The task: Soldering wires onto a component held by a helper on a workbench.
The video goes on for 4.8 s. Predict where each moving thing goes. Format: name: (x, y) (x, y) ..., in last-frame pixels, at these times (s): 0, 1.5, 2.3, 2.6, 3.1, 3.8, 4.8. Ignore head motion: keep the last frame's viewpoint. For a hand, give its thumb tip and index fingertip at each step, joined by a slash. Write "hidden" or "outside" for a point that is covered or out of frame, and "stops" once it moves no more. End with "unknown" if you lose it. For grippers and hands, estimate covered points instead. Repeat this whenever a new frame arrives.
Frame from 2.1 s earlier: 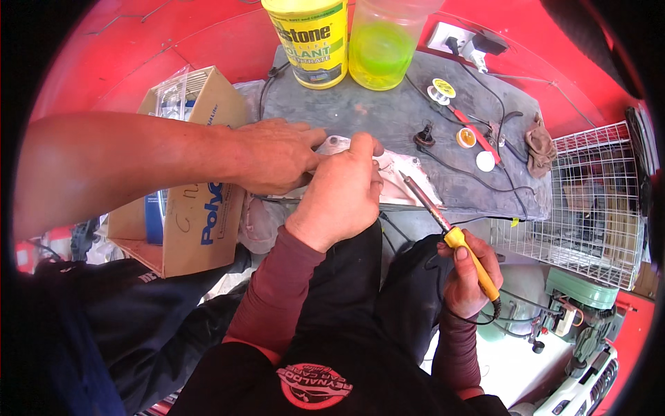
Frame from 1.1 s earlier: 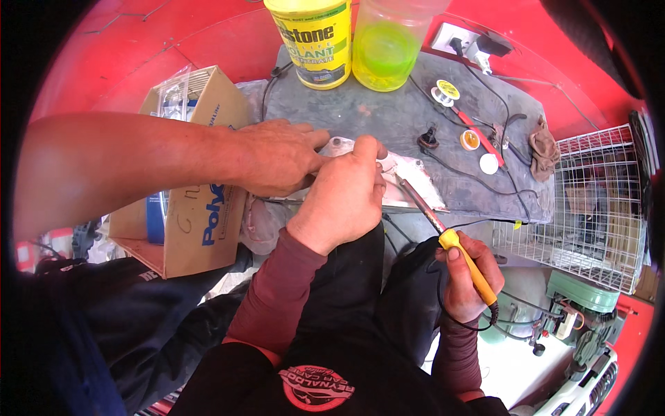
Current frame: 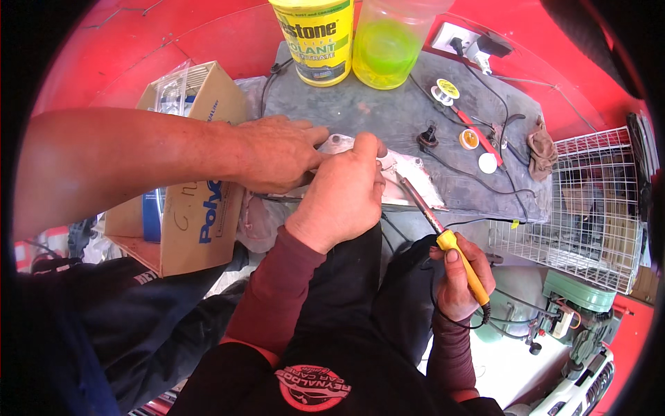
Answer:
yellow-handled soldering iron: (447, 240) (457, 235) (447, 243) (445, 243) (485, 234) (466, 234) (442, 233)
right hand: (451, 252)/(455, 235) (464, 247)/(464, 231) (448, 256)/(455, 243) (447, 254)/(454, 242) (486, 247)/(490, 230) (468, 248)/(474, 232) (449, 245)/(454, 232)

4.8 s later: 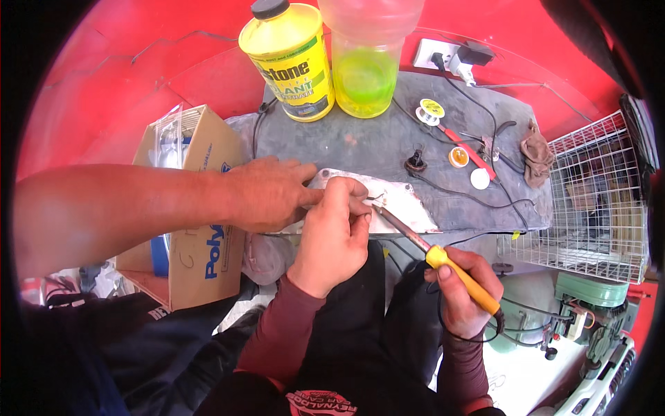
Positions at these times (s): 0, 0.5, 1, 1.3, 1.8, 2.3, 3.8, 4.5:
yellow-handled soldering iron: (437, 257) (474, 250) (451, 255) (457, 261) (445, 252) (445, 246) (446, 262) (440, 266)
right hand: (445, 268)/(450, 254) (481, 259)/(483, 248) (448, 274)/(457, 260) (462, 274)/(464, 261) (448, 266)/(454, 249) (453, 255)/(454, 244) (450, 275)/(455, 259) (443, 278)/(450, 264)

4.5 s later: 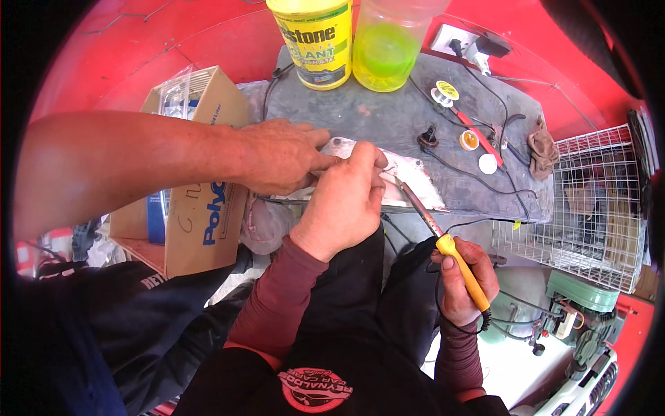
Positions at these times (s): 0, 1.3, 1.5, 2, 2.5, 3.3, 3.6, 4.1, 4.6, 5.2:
yellow-handled soldering iron: (446, 244) (470, 230) (477, 227) (561, 210) (572, 173) (543, 334) (540, 329) (537, 319) (542, 321) (545, 327)
left hand: (372, 190)/(376, 167) (372, 188)/(375, 166) (373, 186)/(378, 164) (386, 120)/(383, 96) (362, 109)/(364, 98) (347, 105)/(350, 87) (346, 117)/(349, 96) (354, 115)/(359, 95) (360, 124)/(365, 105) (379, 104)/(377, 93)
right hand: (448, 257)/(456, 244) (484, 239)/(476, 226) (488, 236)/(479, 225) (532, 230)/(544, 207) (561, 201)/(562, 170) (540, 335)/(542, 332) (529, 329)/(537, 329) (529, 321)/(539, 317) (532, 325)/(542, 324) (517, 283)/(527, 274)

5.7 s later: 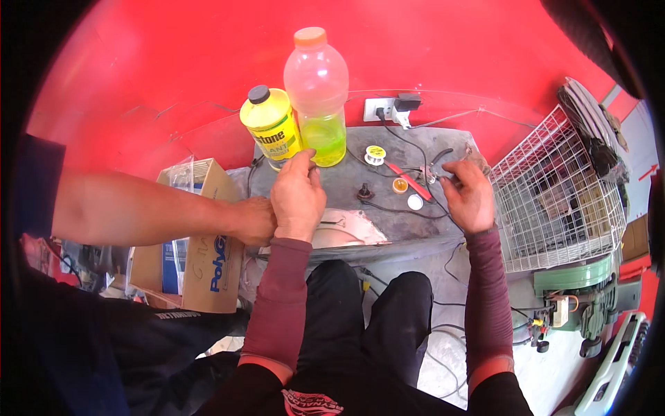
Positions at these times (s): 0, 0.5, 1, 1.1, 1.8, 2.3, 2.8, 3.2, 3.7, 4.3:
black wire with bulb socket: (405, 211) (405, 211) (405, 211) (405, 211) (405, 211) (382, 212) (480, 247) (491, 291) (506, 305) (509, 308)
left hand: (312, 171)/(309, 153) (305, 192)/(300, 170) (352, 241)/(354, 225) (364, 255)/(368, 239) (397, 281)/(406, 270) (459, 195)/(460, 175) (528, 160)/(527, 166) (555, 263)/(554, 260) (517, 335)/(509, 322) (513, 336)/(513, 331)
right hand: (444, 183)/(446, 169) (446, 176)/(445, 168) (466, 196)/(465, 188) (453, 196)/(453, 186) (484, 224)/(486, 215) (478, 197)/(481, 192) (545, 169)/(550, 158) (582, 255)/(593, 259) (548, 331)/(557, 333) (543, 329)/(551, 329)

